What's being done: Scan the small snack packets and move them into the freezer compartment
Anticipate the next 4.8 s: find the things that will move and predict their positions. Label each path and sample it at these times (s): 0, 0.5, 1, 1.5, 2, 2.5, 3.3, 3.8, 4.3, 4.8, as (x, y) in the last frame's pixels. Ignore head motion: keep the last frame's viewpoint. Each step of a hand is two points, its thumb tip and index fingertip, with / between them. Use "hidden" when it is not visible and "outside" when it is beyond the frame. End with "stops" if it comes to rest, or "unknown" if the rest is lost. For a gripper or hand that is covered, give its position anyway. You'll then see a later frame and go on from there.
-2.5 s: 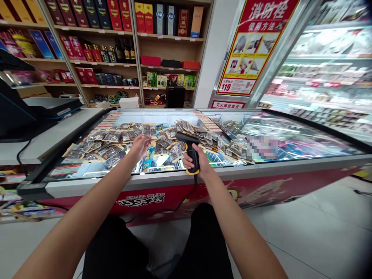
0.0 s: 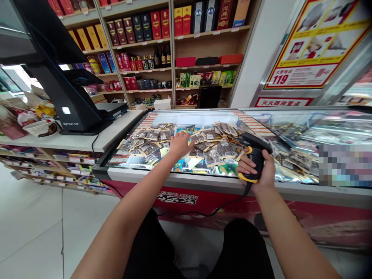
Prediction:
black and yellow barcode scanner: (255, 155) (253, 156) (244, 158) (218, 156) (221, 157) (251, 156) (251, 156) (250, 157) (234, 158) (230, 157)
small brown snack packet: hidden (163, 134) (181, 131) (183, 137) (184, 137) (192, 134) (204, 144) hidden hidden hidden
small brown snack packet: hidden hidden hidden hidden hidden hidden hidden (167, 144) (177, 140) (181, 140)
left hand: (192, 141)/(190, 138) (171, 138)/(166, 136) (184, 137)/(179, 129) (187, 145)/(179, 129) (186, 144)/(179, 128) (193, 137)/(193, 131) (208, 148)/(203, 142) (173, 149)/(169, 144) (177, 147)/(175, 143) (183, 143)/(181, 138)
right hand: (259, 148)/(250, 153) (257, 147)/(246, 152) (247, 150)/(236, 155) (220, 150)/(212, 156) (224, 151)/(214, 156) (258, 149)/(245, 152) (257, 148)/(245, 152) (255, 148)/(245, 152) (235, 150)/(225, 157) (231, 149)/(221, 156)

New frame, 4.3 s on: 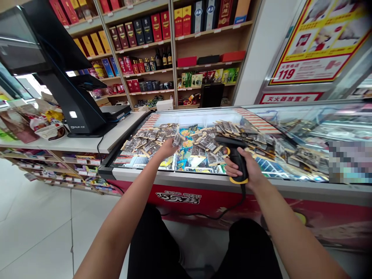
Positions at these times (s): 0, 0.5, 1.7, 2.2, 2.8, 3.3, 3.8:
black and yellow barcode scanner: (235, 157) (232, 155) (223, 155) (220, 154) (219, 156) (220, 156) (246, 153)
small brown snack packet: (178, 140) (183, 140) (184, 137) (184, 138) (187, 140) (188, 141) hidden
left hand: (179, 147)/(177, 142) (185, 143)/(183, 138) (185, 144)/(183, 138) (186, 144)/(183, 137) (189, 146)/(188, 140) (189, 146)/(188, 140) unknown
right hand: (236, 148)/(227, 155) (232, 147)/(223, 154) (226, 147)/(215, 154) (224, 146)/(213, 155) (220, 148)/(212, 156) (222, 148)/(212, 155) (256, 147)/(242, 149)

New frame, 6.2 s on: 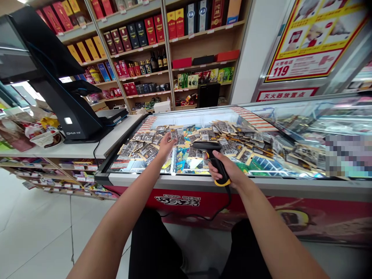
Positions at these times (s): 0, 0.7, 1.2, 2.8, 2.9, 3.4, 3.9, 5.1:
black and yellow barcode scanner: (214, 160) (243, 154) (243, 152) (240, 152) (240, 152) (239, 153) (234, 153) (214, 160)
small brown snack packet: (176, 137) (180, 133) (208, 131) hidden hidden hidden hidden hidden
small brown snack packet: hidden hidden hidden hidden (159, 128) (166, 116) hidden (174, 135)
left hand: (179, 137)/(173, 131) (181, 130)/(178, 127) (208, 126)/(201, 126) (160, 132)/(159, 128) (162, 132)/(159, 128) (167, 120)/(167, 122) unknown
right hand: (212, 151)/(207, 159) (251, 147)/(236, 150) (251, 147)/(238, 149) (247, 145)/(234, 149) (247, 145)/(234, 149) (245, 147)/(233, 149) (239, 145)/(227, 150) (211, 152)/(207, 160)

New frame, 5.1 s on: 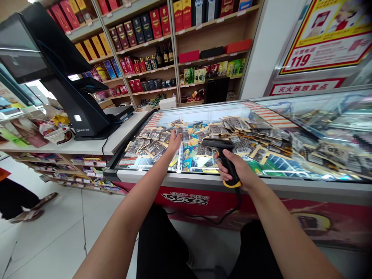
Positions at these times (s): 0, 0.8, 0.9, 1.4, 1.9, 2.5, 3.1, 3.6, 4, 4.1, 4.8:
black and yellow barcode scanner: (225, 159) (248, 152) (248, 152) (249, 151) (244, 151) (245, 152) (215, 153) (218, 149) (227, 148) (239, 148) (237, 150)
small brown snack packet: (181, 133) (194, 130) (199, 131) (204, 134) hidden hidden hidden hidden hidden hidden hidden
small brown snack packet: hidden hidden hidden hidden hidden (186, 124) (187, 132) (191, 133) (189, 132) (188, 136) (193, 147)
left hand: (181, 133)/(181, 133) (199, 131)/(195, 127) (201, 131)/(197, 127) (204, 132)/(199, 129) unknown
right hand: (222, 150)/(217, 158) (255, 144)/(241, 148) (255, 144)/(241, 148) (255, 144)/(240, 147) (249, 143)/(238, 146) (250, 144)/(237, 148) (214, 144)/(209, 151) (220, 143)/(212, 150) (231, 142)/(221, 147) (243, 141)/(232, 146) (243, 142)/(230, 147)

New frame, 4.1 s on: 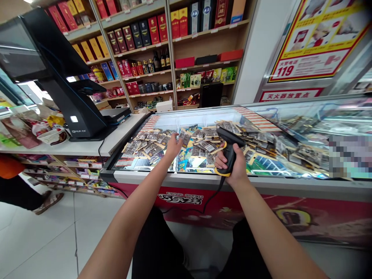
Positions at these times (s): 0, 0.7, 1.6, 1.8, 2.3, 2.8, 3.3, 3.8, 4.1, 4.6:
black and yellow barcode scanner: (230, 150) (228, 151) (226, 151) (220, 153) (213, 156) (214, 156) (208, 154) (198, 149) (195, 148) (194, 148)
small brown snack packet: (184, 138) (189, 149) hidden hidden hidden hidden hidden hidden hidden hidden
small brown snack packet: hidden hidden (171, 136) (174, 132) (180, 137) (180, 137) (181, 138) (180, 137) (180, 137) (180, 140)
left hand: (182, 138)/(178, 134) (190, 148)/(185, 150) (173, 141)/(170, 136) (177, 133)/(175, 131) (183, 142)/(181, 138) stops
right hand: (233, 143)/(223, 148) (232, 143)/(222, 149) (230, 144)/(220, 148) (222, 146)/(213, 152) (214, 149)/(206, 158) (215, 150)/(207, 156) (208, 146)/(202, 154) (198, 143)/(193, 150) (193, 141)/(190, 148) (193, 141)/(190, 149)

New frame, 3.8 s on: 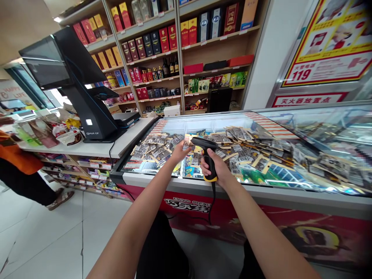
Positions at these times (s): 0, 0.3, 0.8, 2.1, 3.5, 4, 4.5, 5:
black and yellow barcode scanner: (207, 155) (204, 154) (203, 154) (204, 154) (206, 157) (233, 154) (227, 155) (223, 156)
small brown snack packet: (188, 142) (188, 142) (188, 145) (188, 143) (185, 143) (188, 150) hidden hidden
left hand: (193, 148)/(192, 144) (192, 148)/(192, 144) (192, 147)/(192, 143) (193, 143)/(190, 147) (189, 141)/(185, 146) (188, 148)/(184, 144) (197, 147)/(188, 139) (163, 141)/(156, 139)
right hand: (207, 148)/(202, 155) (203, 146)/(199, 154) (202, 146)/(199, 154) (202, 147)/(198, 154) (206, 150)/(201, 157) (240, 148)/(227, 151) (234, 148)/(223, 152) (227, 149)/(217, 154)

